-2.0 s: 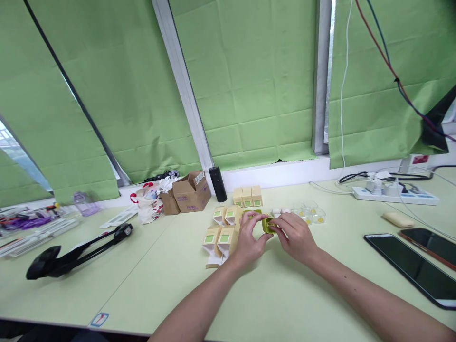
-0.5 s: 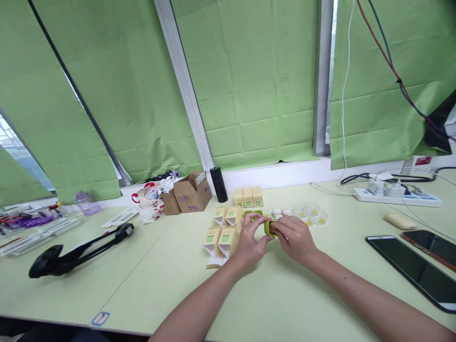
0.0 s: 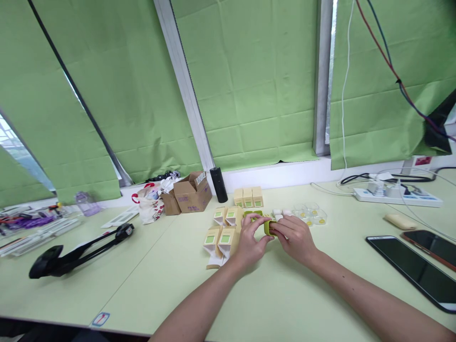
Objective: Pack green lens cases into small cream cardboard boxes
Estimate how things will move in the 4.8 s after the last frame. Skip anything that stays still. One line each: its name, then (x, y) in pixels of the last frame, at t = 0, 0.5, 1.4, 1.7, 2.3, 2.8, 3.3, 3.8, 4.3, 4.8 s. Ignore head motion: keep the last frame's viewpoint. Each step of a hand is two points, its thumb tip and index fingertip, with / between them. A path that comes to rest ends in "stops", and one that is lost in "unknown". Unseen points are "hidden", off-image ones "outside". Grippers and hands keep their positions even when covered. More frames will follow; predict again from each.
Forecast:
left hand: (271, 236)/(271, 221) (268, 232)/(268, 215) (264, 223)/(264, 223) (264, 224)/(265, 225) (263, 224)/(264, 226) (263, 224)/(263, 226) (263, 223)/(264, 226) (264, 222)/(263, 225) (256, 221)/(257, 221) (267, 233)/(269, 218)
right hand: (275, 226)/(271, 231) (279, 228)/(270, 222) (278, 229)/(270, 214) (277, 230)/(269, 216) (276, 229)/(269, 217) (276, 229)/(269, 217) (277, 229)/(270, 216) (277, 229)/(270, 216) (278, 228)/(270, 214) (276, 231)/(269, 218)

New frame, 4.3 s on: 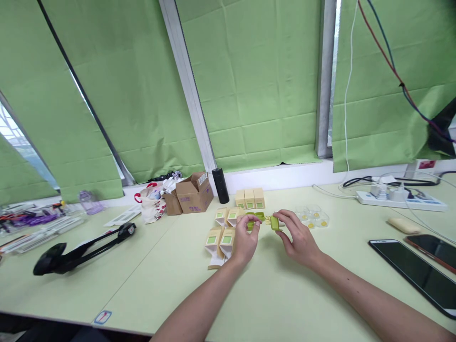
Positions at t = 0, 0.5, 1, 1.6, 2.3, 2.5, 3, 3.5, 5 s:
left hand: (258, 222)/(260, 221) (269, 234)/(271, 219) (269, 233)/(270, 217) (269, 232)/(269, 218) (270, 230)/(270, 217) (270, 230)/(269, 217) (271, 229)/(268, 214) (265, 221)/(263, 217) (266, 231)/(272, 217)
right hand: (281, 229)/(273, 215) (279, 232)/(271, 219) (280, 231)/(270, 226) (279, 230)/(268, 225) (280, 230)/(269, 227) (280, 230)/(269, 227) (278, 232)/(272, 220) stops

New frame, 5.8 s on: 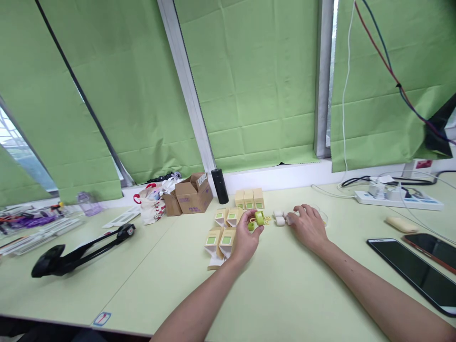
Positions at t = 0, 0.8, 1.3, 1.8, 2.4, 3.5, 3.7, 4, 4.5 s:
green lens case cap with yellow ring: (259, 219) (259, 219) (261, 219) (262, 220) (261, 220) (269, 225) stops
small white lens holder insert: (289, 219) (280, 217) (279, 218) (279, 221) (275, 220) stops
left hand: (262, 226)/(256, 212) (265, 227)/(257, 212) (266, 228)/(259, 213) (266, 229)/(259, 213) (264, 228)/(259, 214) (270, 235)/(267, 218) (270, 235)/(267, 219) (271, 235)/(267, 219) (268, 230)/(265, 211)
right hand: (296, 220)/(291, 219) (283, 215)/(279, 216) (281, 221)/(279, 215) (278, 225)/(278, 217) (276, 225)/(274, 217) (275, 222)/(271, 224) (274, 222)/(271, 224) (274, 221)/(272, 225) (274, 223)/(271, 218)

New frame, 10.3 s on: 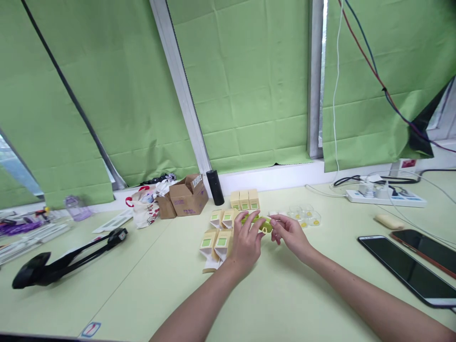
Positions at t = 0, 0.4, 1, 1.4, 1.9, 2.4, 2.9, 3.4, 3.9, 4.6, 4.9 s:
green lens case cap with yellow ring: (266, 225) (263, 222) (255, 217) (253, 216) (249, 215) (250, 214) (255, 217) (259, 219) (260, 220) (264, 221) (265, 218)
small white lens holder insert: (271, 223) (274, 221) (260, 219) (258, 217) (255, 217) (256, 217) (261, 221) (262, 223) (264, 224) hidden hidden
clear lens case cup with yellow print: (303, 220) (290, 228) (275, 237) (266, 242) (267, 233) (266, 224) stops
left hand: (258, 231)/(266, 220) (262, 229)/(260, 216) (256, 216)/(257, 216) (254, 215)/(256, 219) (249, 213)/(252, 217) (250, 214)/(253, 217) (255, 216)/(257, 218) (258, 218)/(258, 218) (260, 221)/(258, 219) (260, 223)/(255, 215) (266, 230)/(257, 215)
right hand: (270, 219)/(267, 221) (282, 216)/(280, 222) (301, 224)/(297, 224) (276, 250)/(270, 245) (269, 241)/(265, 229) (271, 225)/(266, 221) (269, 227)/(266, 222) (269, 227)/(267, 221) (269, 227)/(266, 221) (269, 227)/(267, 216) (270, 225)/(269, 211)

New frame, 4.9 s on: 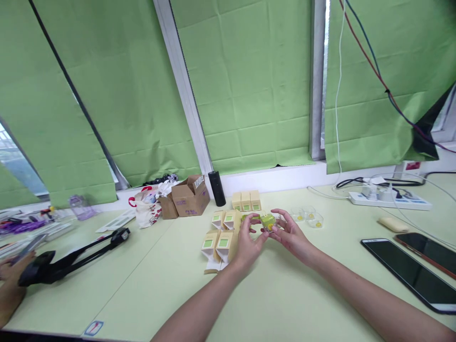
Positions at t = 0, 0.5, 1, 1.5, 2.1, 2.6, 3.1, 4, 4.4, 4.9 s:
green lens case cap with yellow ring: (268, 219) (268, 221) (271, 220) (268, 221) (262, 224) (265, 240) stops
clear lens case cup with yellow print: (269, 226) (269, 226) (274, 225) (271, 225) (265, 227) (267, 248) stops
small cream cardboard box with green label: (224, 245) (224, 245) (224, 245) (224, 245) (224, 245) (224, 245) (224, 245) (229, 244) (251, 213) (274, 214)
left hand: (269, 231)/(260, 217) (268, 232)/(263, 217) (265, 230)/(260, 217) (267, 228)/(258, 213) (265, 234)/(262, 217) (267, 251)/(269, 237) (236, 234)/(233, 227) (234, 250)/(233, 237) (252, 226)/(256, 212) (260, 234)/(257, 215)

